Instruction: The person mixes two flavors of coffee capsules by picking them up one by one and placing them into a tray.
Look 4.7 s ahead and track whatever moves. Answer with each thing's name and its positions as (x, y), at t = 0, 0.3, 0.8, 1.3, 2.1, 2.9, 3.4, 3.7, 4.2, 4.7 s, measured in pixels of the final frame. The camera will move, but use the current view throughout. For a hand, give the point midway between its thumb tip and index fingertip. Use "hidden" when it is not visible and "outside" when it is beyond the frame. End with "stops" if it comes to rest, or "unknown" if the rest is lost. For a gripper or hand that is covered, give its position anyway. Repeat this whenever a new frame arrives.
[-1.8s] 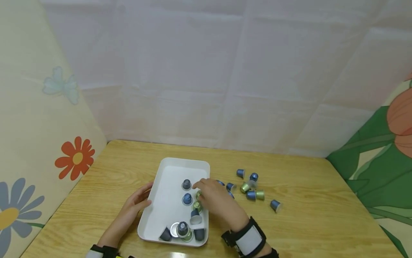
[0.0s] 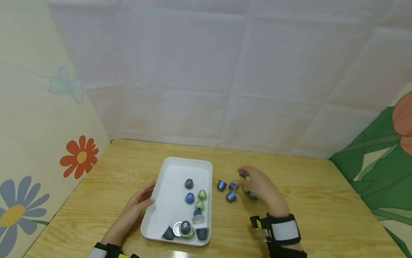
dark blue coffee capsule: hidden hidden hidden (255, 184) (255, 183) (255, 178) (244, 175) (238, 177) (226, 179) (215, 183)
right hand: (246, 177) (251, 176) (260, 176) (263, 181) (262, 183) (261, 176) (251, 174) (244, 175) (232, 178) (221, 182)

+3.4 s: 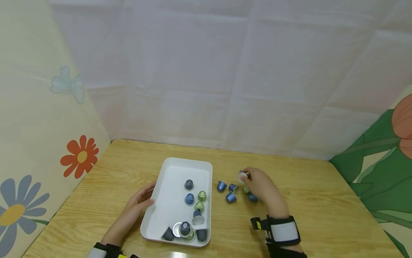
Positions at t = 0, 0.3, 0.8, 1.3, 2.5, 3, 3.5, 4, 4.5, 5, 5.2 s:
dark blue coffee capsule: (244, 176) (238, 178) (226, 180) (215, 184) (193, 206) (191, 210) (186, 211) (190, 213) stops
right hand: (250, 175) (244, 176) (232, 179) (221, 182) (198, 208) (197, 211) (197, 210) (199, 207) (213, 196) (224, 193) (227, 193)

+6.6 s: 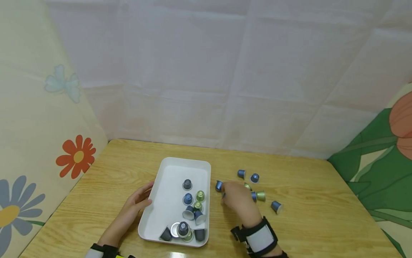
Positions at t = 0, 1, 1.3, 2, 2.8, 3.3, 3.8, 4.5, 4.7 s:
blue coffee capsule: (225, 196) (224, 195) (224, 195) (218, 194) (202, 208) (192, 221) hidden hidden hidden
right hand: (230, 200) (233, 198) (232, 196) (224, 194) (208, 208) (201, 220) (198, 225) stops

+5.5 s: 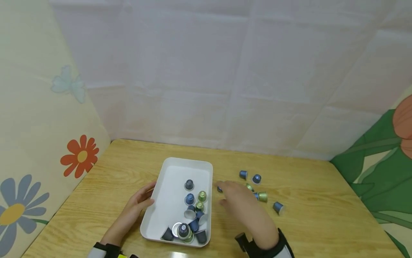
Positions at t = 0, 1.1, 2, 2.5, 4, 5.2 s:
green coffee capsule: (249, 187) (249, 187) (247, 191) (247, 191) (245, 187) (215, 199)
right hand: (225, 196) (249, 187) (256, 192) (255, 192) (251, 189) (223, 201)

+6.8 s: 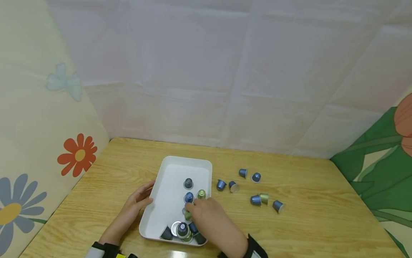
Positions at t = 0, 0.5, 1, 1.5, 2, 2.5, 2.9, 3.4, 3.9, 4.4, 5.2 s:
right hand: (197, 216) (199, 215) (207, 204) (219, 194) (228, 190) (233, 186) (235, 187) (235, 190) (237, 189) stops

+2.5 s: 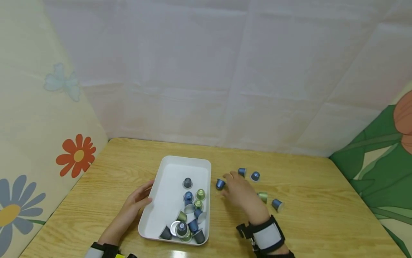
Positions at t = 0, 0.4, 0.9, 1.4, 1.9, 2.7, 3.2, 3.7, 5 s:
dark blue coffee capsule: hidden hidden (228, 186) (228, 186) (229, 189) (230, 187) (222, 187) (210, 191) (192, 204)
right hand: (232, 185) (234, 186) (234, 189) (236, 188) (236, 189) (238, 189) (230, 191) (219, 194) (201, 210)

